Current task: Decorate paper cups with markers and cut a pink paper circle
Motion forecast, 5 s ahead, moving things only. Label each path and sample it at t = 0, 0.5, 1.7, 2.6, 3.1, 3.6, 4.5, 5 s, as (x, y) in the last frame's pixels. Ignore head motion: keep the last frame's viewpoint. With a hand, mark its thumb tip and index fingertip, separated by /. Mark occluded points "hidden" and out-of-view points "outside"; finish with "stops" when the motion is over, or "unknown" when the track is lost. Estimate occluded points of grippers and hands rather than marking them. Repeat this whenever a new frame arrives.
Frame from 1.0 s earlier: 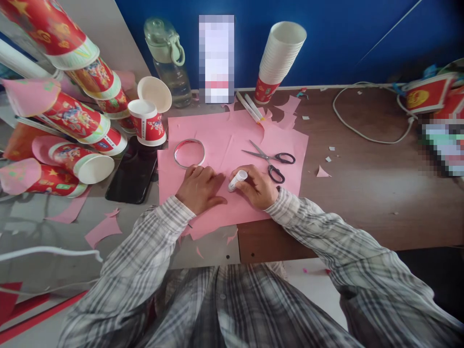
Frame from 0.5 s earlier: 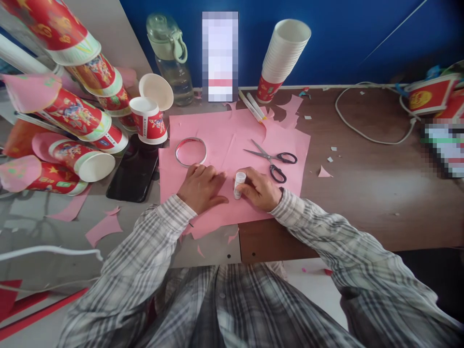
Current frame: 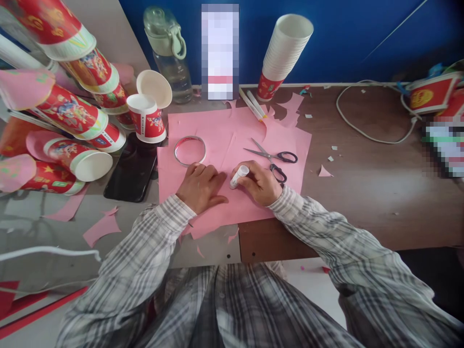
white glue stick: (239, 176) (249, 168) (260, 165) (240, 173) (248, 169) (257, 165) (244, 169) (256, 163)
right hand: (233, 179)/(235, 176) (248, 164)/(248, 163) (254, 161)/(255, 162) (230, 176)/(238, 175) (243, 167)/(248, 165) (249, 165)/(253, 166) (236, 167)/(244, 166) (250, 158)/(255, 160)

